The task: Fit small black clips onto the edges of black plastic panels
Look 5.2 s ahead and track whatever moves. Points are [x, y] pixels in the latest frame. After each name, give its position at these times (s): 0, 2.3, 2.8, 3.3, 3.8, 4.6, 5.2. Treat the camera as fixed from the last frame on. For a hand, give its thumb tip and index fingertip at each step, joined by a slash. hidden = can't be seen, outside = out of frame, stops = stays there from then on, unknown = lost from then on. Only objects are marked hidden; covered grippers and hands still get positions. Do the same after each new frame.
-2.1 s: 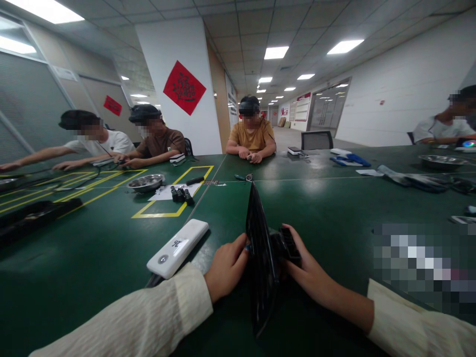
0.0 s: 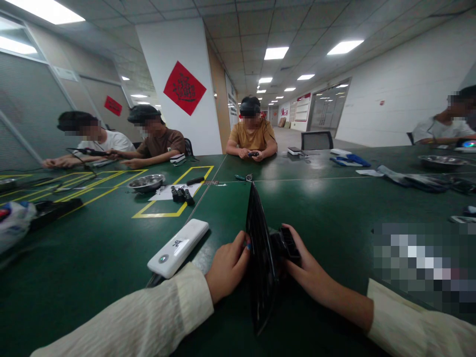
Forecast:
glossy black plastic panel: [261, 258] [246, 251] [253, 246] [254, 240] [256, 241] [244, 254] [256, 237]
small black plastic clip: [287, 246] [271, 223] [261, 219] [274, 214] [268, 217] [254, 224] [263, 215]
left hand: [250, 246]/[251, 252] [225, 224]/[225, 230] stops
right hand: [280, 255]/[283, 227] [263, 233]/[273, 206] [260, 232]/[259, 203] [269, 223]/[277, 199] [265, 226]/[266, 202] [260, 251]/[255, 219] [246, 285]/[223, 262]

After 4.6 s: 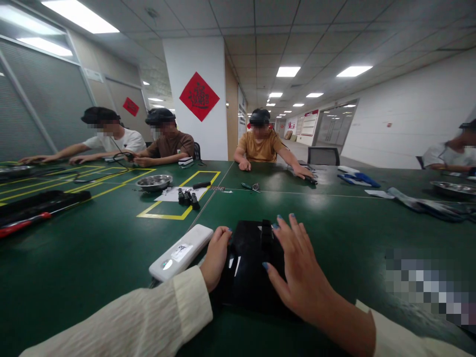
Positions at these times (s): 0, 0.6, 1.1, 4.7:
glossy black plastic panel: [254, 268] [264, 250] [292, 249] [415, 237]
small black plastic clip: [266, 236] [272, 227] [293, 223] [337, 194]
right hand: [270, 266]/[268, 231] [251, 303]/[228, 273] [268, 290]/[256, 264] [324, 188]/[319, 188]

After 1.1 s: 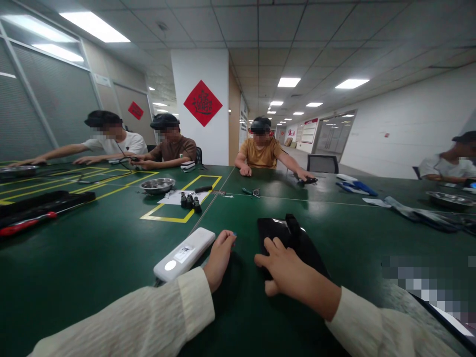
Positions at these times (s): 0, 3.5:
glossy black plastic panel: [292, 252] [409, 244]
small black plastic clip: [293, 227] [335, 201]
right hand: [269, 292]/[257, 266] [322, 195]/[318, 195]

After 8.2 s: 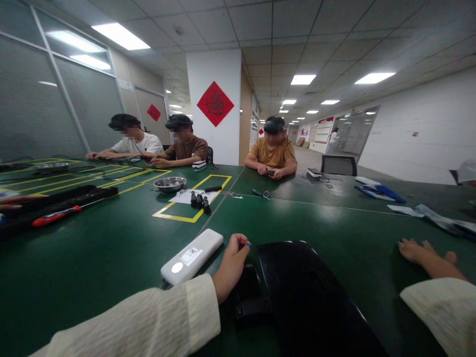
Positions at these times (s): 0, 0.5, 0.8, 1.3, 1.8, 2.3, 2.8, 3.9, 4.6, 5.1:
small black plastic clip: [251, 296] [251, 296] [251, 296] [251, 296] [294, 356] [337, 251] [330, 259] [322, 260] stops
left hand: [249, 248]/[247, 243] [248, 247]/[248, 243] [251, 245]/[248, 242] [249, 245]/[246, 241] [249, 246]/[246, 242] [250, 246]/[248, 243] [250, 247]/[250, 244] [250, 248]/[251, 245] [270, 283]/[280, 292] [268, 283]/[275, 281]

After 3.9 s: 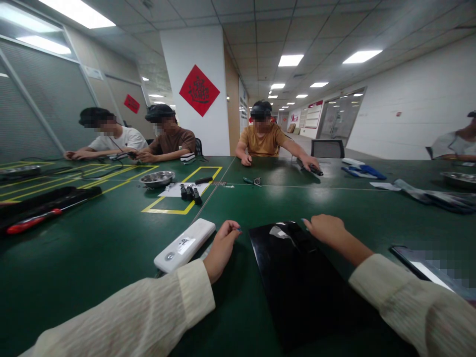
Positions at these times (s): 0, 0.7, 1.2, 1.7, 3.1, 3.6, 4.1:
glossy black plastic panel: [296, 278] [296, 278] [296, 278] [296, 278] [297, 252] [283, 261] [265, 264]
small black plastic clip: [300, 237] [300, 237] [300, 237] hidden hidden hidden [289, 251]
left hand: [238, 233]/[239, 230] [254, 260]/[265, 267] [254, 261]/[262, 259] [251, 238]/[256, 253] [255, 235]/[252, 254] [258, 242]/[260, 255] [254, 242]/[255, 259]
right hand: [305, 220]/[313, 229] [261, 250]/[270, 263] [256, 259]/[259, 265] [277, 234]/[280, 220] [301, 233]/[287, 228] [296, 252]/[287, 232] [291, 259]/[284, 234]

